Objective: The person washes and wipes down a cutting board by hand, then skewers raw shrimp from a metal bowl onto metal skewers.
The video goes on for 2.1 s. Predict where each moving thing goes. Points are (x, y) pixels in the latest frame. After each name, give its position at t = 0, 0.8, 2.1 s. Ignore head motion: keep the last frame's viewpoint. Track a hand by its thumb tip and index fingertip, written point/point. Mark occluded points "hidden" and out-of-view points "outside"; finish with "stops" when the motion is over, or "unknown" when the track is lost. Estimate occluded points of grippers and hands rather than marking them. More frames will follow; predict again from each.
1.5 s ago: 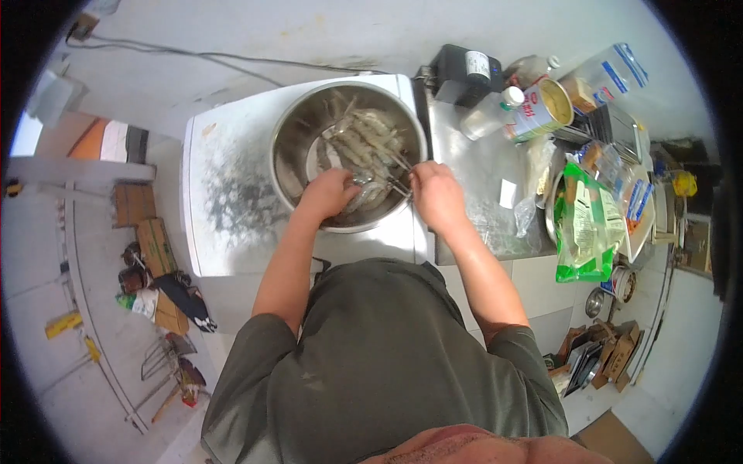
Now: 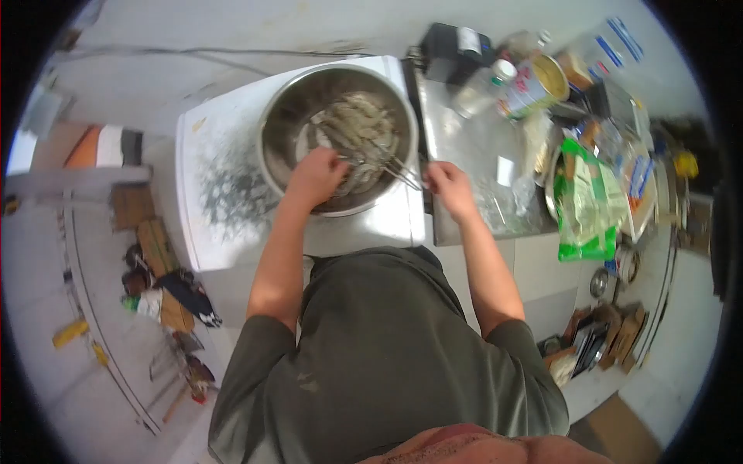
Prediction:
metal bowl of raw shrimp: (338, 139) (389, 168) (495, 189)
left hand: (346, 168)/(336, 166) (380, 190)/(367, 190) (456, 87)/(455, 93)
right hand: (432, 168)/(428, 173) (453, 193)/(451, 203) (548, 224)/(552, 222)

